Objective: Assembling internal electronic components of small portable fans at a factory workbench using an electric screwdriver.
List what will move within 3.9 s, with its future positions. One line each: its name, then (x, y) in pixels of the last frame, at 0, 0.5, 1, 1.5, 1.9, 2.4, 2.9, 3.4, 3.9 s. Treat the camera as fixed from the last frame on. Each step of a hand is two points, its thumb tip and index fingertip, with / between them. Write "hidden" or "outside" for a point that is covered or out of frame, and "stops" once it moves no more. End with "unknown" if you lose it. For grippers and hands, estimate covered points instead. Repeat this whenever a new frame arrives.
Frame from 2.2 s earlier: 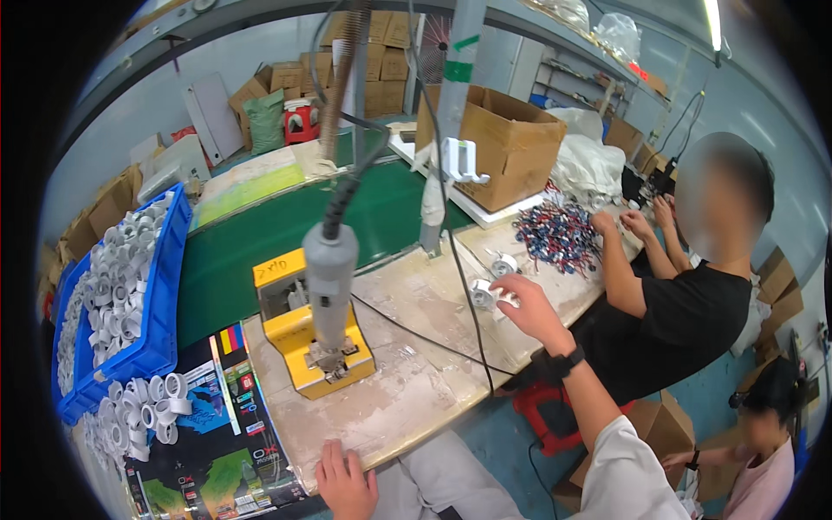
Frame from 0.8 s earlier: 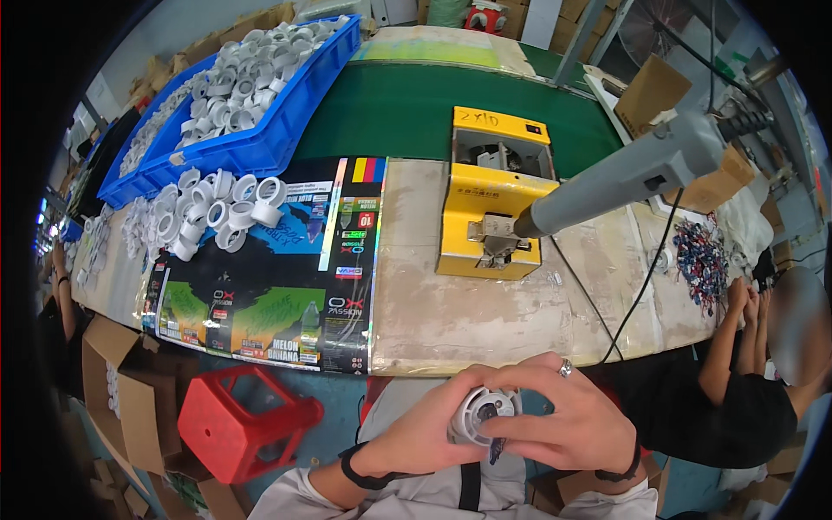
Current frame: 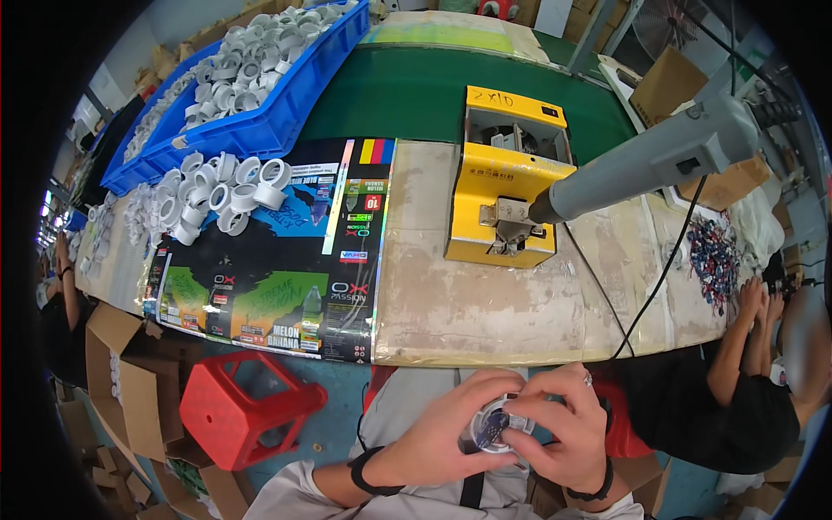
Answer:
white round fan housing with circuit board: (495, 426) (502, 427) (497, 427) (492, 416) (489, 416) (486, 400) (417, 364) (415, 346) (462, 357)
gray electric screwdriver: (643, 161) (643, 161) (643, 161) (643, 161) (643, 161) (643, 161) (661, 173) (626, 194) (648, 345)
left hand: (513, 458)/(521, 384) (520, 457)/(522, 387) (514, 452)/(518, 390) (501, 429)/(505, 385) (503, 431)/(501, 390) (496, 427)/(486, 402) (440, 393)/(421, 366) (433, 375)/(416, 351) (478, 386)/(464, 357)
right hand: (505, 438)/(511, 414) (499, 452)/(500, 430) (514, 434)/(509, 415) (502, 432)/(503, 403) (500, 426)/(504, 398) (493, 421)/(492, 386) (627, 175)/(655, 134) (622, 219)/(594, 151) (688, 402)/(636, 250)

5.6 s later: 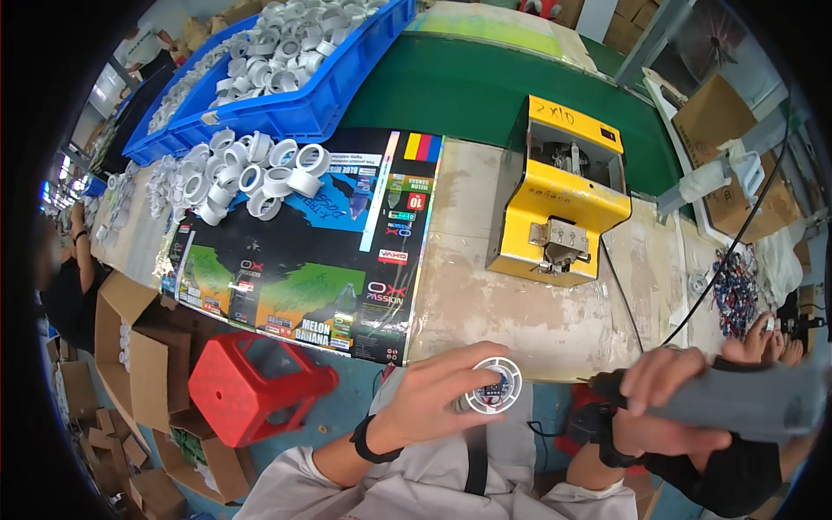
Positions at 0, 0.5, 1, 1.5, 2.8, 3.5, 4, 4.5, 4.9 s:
white round fan housing with circuit board: (491, 386) (313, 264) (270, 229) stops
white round fan housing with circuit board: (697, 281) (697, 281) (691, 283) hidden (500, 423) stops
gray electric screwdriver: (722, 398) (701, 236) stops
left hand: (500, 412)/(494, 378) (324, 281)/(308, 254) (335, 304)/(305, 274) (508, 441)/(522, 391) (517, 458)/(524, 394) (518, 456)/(529, 398) (520, 464)/(525, 400) (514, 449)/(519, 413) (512, 448)/(510, 421)
right hand: (724, 459)/(729, 339) (715, 363)/(737, 343) (693, 275)/(697, 265) (746, 407)/(730, 404) (527, 440)/(518, 425) (522, 444)/(517, 427) (514, 453)/(515, 438) (511, 448)/(513, 426) (510, 444)/(511, 423)

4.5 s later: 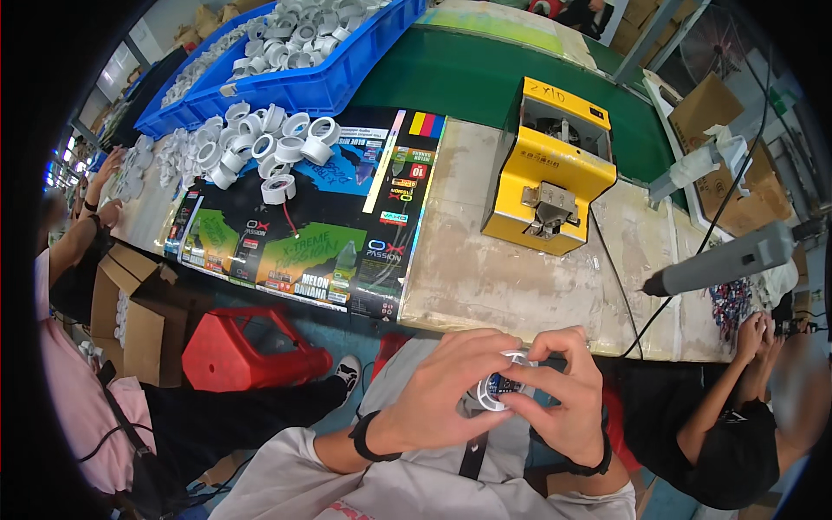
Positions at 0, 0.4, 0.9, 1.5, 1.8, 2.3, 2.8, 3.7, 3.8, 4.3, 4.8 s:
white round fan housing with circuit board: (502, 382) (497, 382) (493, 379) (488, 379) (488, 371) (459, 331) (456, 319) (453, 314) (453, 313) (473, 314) (480, 311)
gray electric screwdriver: (722, 261) (722, 261) (722, 261) (722, 261) (722, 261) (701, 226) (672, 204) (650, 173) (641, 167) (661, 192) (663, 257)
left hand: (506, 405)/(512, 358) (504, 404)/(503, 368) (500, 409)/(484, 374) (496, 413)/(495, 380) (494, 407)/(490, 373) (470, 367)/(457, 331) (466, 353)/(457, 318) (464, 346)/(454, 312) (463, 345)/(453, 312) (484, 351)/(475, 314) (491, 349)/(482, 311)
right hand: (503, 403)/(506, 373) (502, 399)/(504, 371) (499, 397)/(503, 371) (495, 397)/(504, 374) (552, 378)/(616, 338) (701, 247)/(673, 179) (679, 229)/(644, 152) (662, 196)/(635, 140) (646, 192)/(615, 141) (666, 222)/(638, 151) (718, 303)/(672, 173)

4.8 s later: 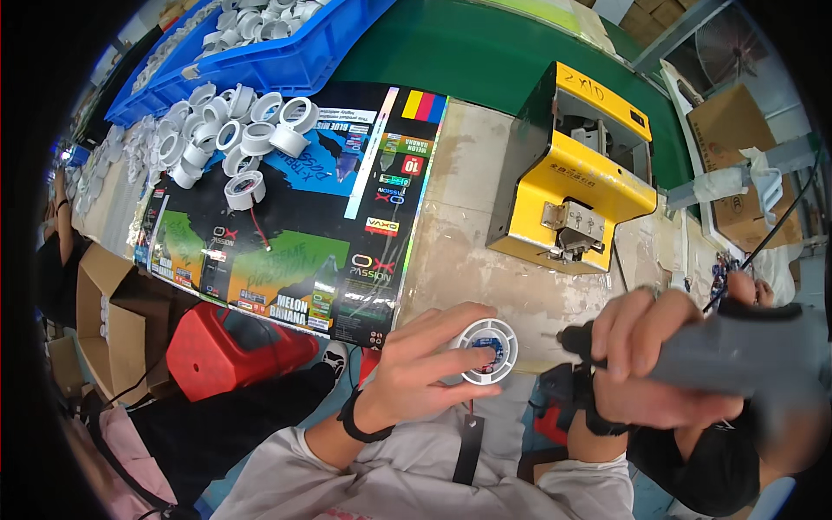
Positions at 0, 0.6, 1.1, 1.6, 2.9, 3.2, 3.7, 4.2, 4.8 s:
white round fan housing with circuit board: (485, 351) (492, 362) (519, 384) (509, 375) (617, 479) (608, 475) (592, 460) (309, 240) (285, 189)
gray electric screwdriver: (709, 351) (678, 404) (722, 444) (707, 437) (689, 431) (684, 425) (680, 417) (691, 402) (657, 241)
left hand: (494, 391)/(487, 354) (499, 395)/(490, 362) (510, 413)/(514, 374) (494, 399)/(501, 364) (573, 470)/(601, 451) (568, 467)/(596, 447) (570, 458)/(582, 427) (333, 257)/(309, 212) (335, 263)/(317, 230)
right hand: (746, 422)/(739, 246) (659, 465)/(675, 341) (726, 495)/(770, 368) (689, 479)/(691, 362) (607, 453)/(669, 379) (591, 443)/(666, 383) (585, 432)/(659, 375) (662, 424)/(689, 347) (695, 301)/(708, 284)

